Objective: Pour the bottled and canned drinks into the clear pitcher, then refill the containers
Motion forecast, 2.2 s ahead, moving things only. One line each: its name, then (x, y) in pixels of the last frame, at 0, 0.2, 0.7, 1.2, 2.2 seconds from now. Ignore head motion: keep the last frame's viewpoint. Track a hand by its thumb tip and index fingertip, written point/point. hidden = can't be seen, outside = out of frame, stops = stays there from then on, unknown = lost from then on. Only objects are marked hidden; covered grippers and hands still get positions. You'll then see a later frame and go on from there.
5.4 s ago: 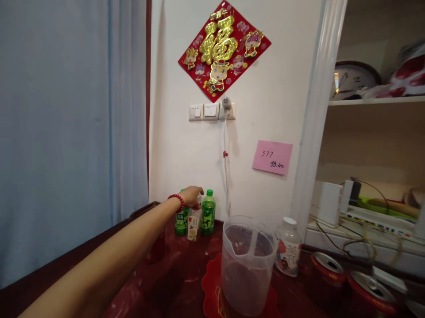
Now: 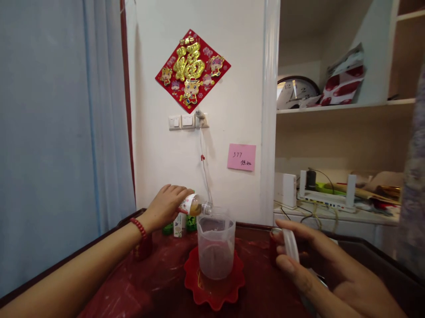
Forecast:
small bottle with white and pink label: (191, 205) (192, 203) (192, 196) (201, 201) (211, 200)
left hand: (176, 205)/(193, 194) (178, 201)/(196, 192) (187, 192)/(200, 193) (198, 193)/(208, 197) (197, 195)/(212, 192)

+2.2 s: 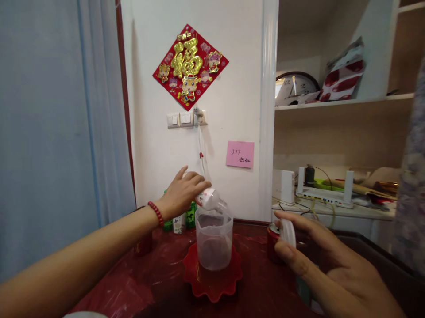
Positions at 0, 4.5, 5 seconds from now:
small bottle with white and pink label: (208, 197) (191, 221) (191, 221)
white bottle cap: (288, 235) (191, 198) (191, 198)
left hand: (195, 192)/(209, 189) (298, 300)/(280, 249) (326, 305)/(311, 264)

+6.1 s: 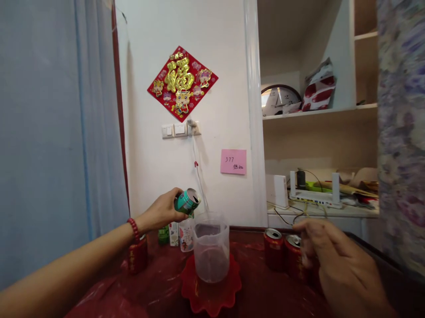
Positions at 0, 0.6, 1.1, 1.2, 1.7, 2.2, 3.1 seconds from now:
teal drink can: (187, 201) (193, 205) (194, 202) (194, 202) (194, 202) (197, 202) (204, 209)
left hand: (186, 215)/(184, 198) (185, 215)/(192, 200) (185, 210)/(193, 198) (184, 209)/(194, 197) (183, 209)/(194, 196) (184, 207)/(197, 196) (194, 203)/(207, 202)
right hand: (307, 220)/(294, 230) (301, 222)/(287, 233) (295, 224)/(286, 238) (295, 224)/(286, 238) (288, 225)/(281, 240) (286, 227)/(279, 241) (283, 229)/(278, 243)

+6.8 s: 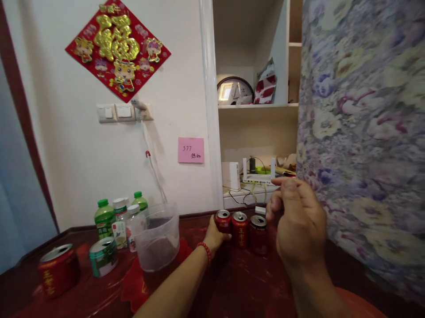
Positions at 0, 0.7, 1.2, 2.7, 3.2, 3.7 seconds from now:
red drink can: hidden (213, 244) (123, 197) (132, 203) (131, 199) (131, 195)

